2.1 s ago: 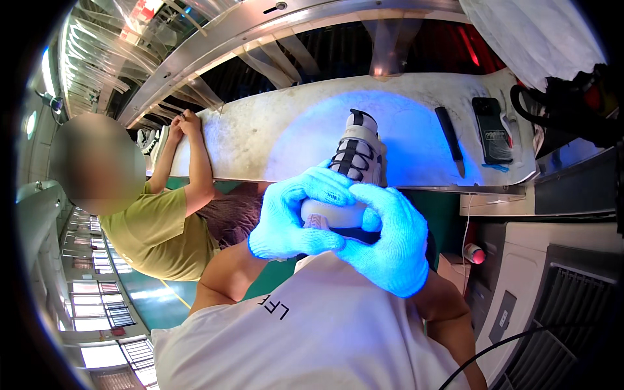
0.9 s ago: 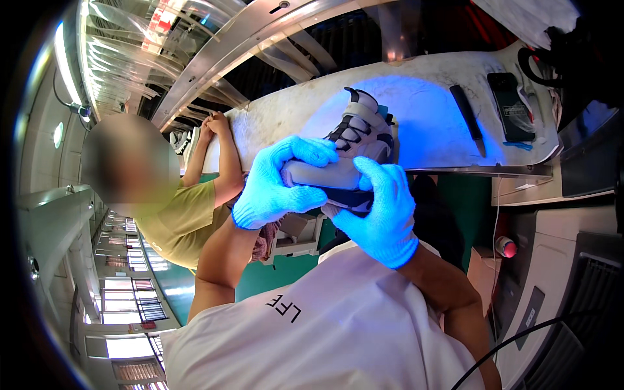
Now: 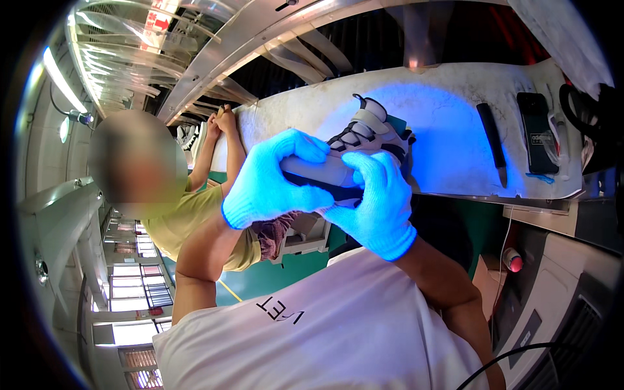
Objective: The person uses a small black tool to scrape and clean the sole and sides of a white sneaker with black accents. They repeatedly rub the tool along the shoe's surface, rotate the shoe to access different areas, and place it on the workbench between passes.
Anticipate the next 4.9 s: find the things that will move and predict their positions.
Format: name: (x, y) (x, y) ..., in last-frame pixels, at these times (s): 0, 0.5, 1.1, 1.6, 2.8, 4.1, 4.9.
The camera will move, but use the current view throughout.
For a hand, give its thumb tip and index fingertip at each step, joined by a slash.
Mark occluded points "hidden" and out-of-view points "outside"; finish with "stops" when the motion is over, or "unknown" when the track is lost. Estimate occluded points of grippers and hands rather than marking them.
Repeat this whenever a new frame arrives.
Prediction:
white sneaker with black accents: (346, 162) (350, 155) (347, 145) (348, 149) (351, 165) (347, 168) (425, 211)
left hand: (327, 205)/(319, 161) (308, 194)/(307, 154) (304, 166)/(318, 126) (355, 163)/(325, 138) (320, 183)/(333, 136) (369, 175)/(341, 148) (416, 246)/(399, 220)
right hand: (321, 204)/(349, 160) (342, 200)/(367, 180) (336, 190)/(361, 147) (330, 182)/(355, 138) (351, 207)/(377, 165) (353, 200)/(380, 149) (416, 259)/(456, 170)

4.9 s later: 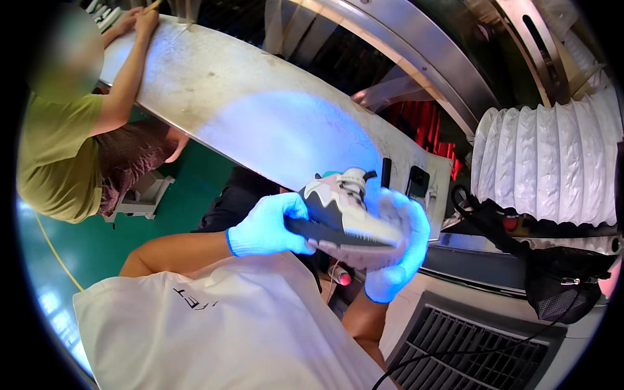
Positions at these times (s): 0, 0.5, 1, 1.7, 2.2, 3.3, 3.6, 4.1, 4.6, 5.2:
white sneaker with black accents: (346, 222) (287, 199) (310, 214) (327, 227) (332, 231) (323, 202) (320, 211) (337, 191) (320, 165) (323, 176)
left hand: (312, 247)/(298, 220) (278, 262)/(263, 234) (287, 279)/(301, 270) (327, 302)/(347, 283) (333, 292)/(346, 280) (313, 256)/(348, 201) (294, 257)/(294, 219) (330, 233)/(341, 219) (344, 221)/(362, 203) (293, 197)/(312, 179)
right hand: (368, 259)/(391, 204) (259, 269)/(289, 199) (278, 292)/(310, 233) (304, 302)/(337, 257) (312, 309)/(348, 274) (312, 275)/(353, 224) (302, 256)/(319, 216) (324, 264)/(356, 212) (332, 238)/(349, 208) (324, 221)/(348, 193)

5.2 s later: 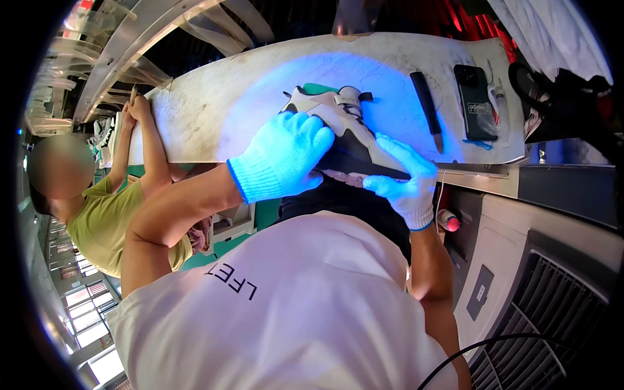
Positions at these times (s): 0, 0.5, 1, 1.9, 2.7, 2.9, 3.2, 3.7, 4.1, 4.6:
white sneaker with black accents: (339, 135) (344, 137) (353, 135) (347, 116) (365, 110) (370, 109) (341, 79) (322, 185) (327, 204) (317, 212)
left hand: (320, 172)/(325, 145) (331, 171)/(325, 144) (336, 164)/(344, 133) (290, 121)/(303, 76) (336, 144)/(328, 75) (339, 153)/(342, 79) (310, 85)/(284, 5) (340, 225)/(313, 165) (327, 229)/(322, 198) (316, 248)/(300, 229)
right hand: (362, 183)/(383, 137) (364, 182)/(385, 139) (369, 169)/(382, 124) (411, 75)/(395, 95) (426, 146)/(406, 35) (398, 135)/(396, 9) (382, 36)/(379, 20) (311, 247)/(318, 204) (323, 248)/(328, 214) (323, 257)/(326, 225)

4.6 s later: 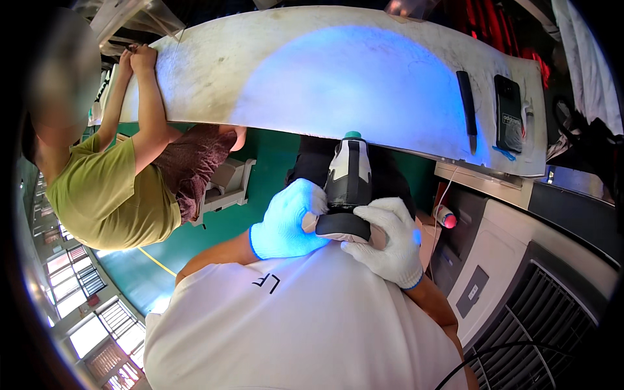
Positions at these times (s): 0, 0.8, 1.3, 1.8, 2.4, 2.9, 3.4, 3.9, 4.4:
white sneaker with black accents: (346, 193) (341, 191) (345, 188) (357, 179) (380, 175) (281, 151) (276, 130) (277, 109) (278, 101)
black-handled scraping knife: (468, 110) (468, 110) (468, 110) (468, 110) (468, 110) (468, 110) (445, 106) (312, 60) (329, 61)
left hand: (336, 232)/(326, 211) (330, 229)/(312, 203) (339, 225)/(333, 150) (372, 235)/(349, 135) (381, 240)/(374, 173) (290, 216)/(220, 133) (275, 193)/(237, 105) (279, 180)/(251, 78) (277, 170)/(252, 70)
right hand: (346, 242)/(358, 210) (330, 231)/(342, 219) (335, 230)/(372, 160) (349, 266)/(397, 114) (349, 252)/(423, 144) (441, 90)/(476, 67) (432, 94)/(449, 81) outside/(329, 9) outside/(323, 25)

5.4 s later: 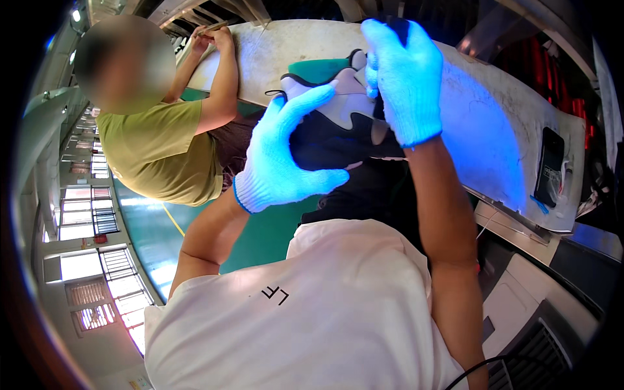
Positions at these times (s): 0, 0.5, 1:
white sneaker with black accents: (343, 115) (361, 110) (361, 109)
black-handled scraping knife: (387, 83) (468, 130) (490, 157)
left hand: (336, 174)/(329, 90) (338, 109)/(340, 70) (381, 79)/(380, 57)
right hand: (373, 27)/(376, 38) (491, 128)/(489, 131) (482, 124)/(479, 126)

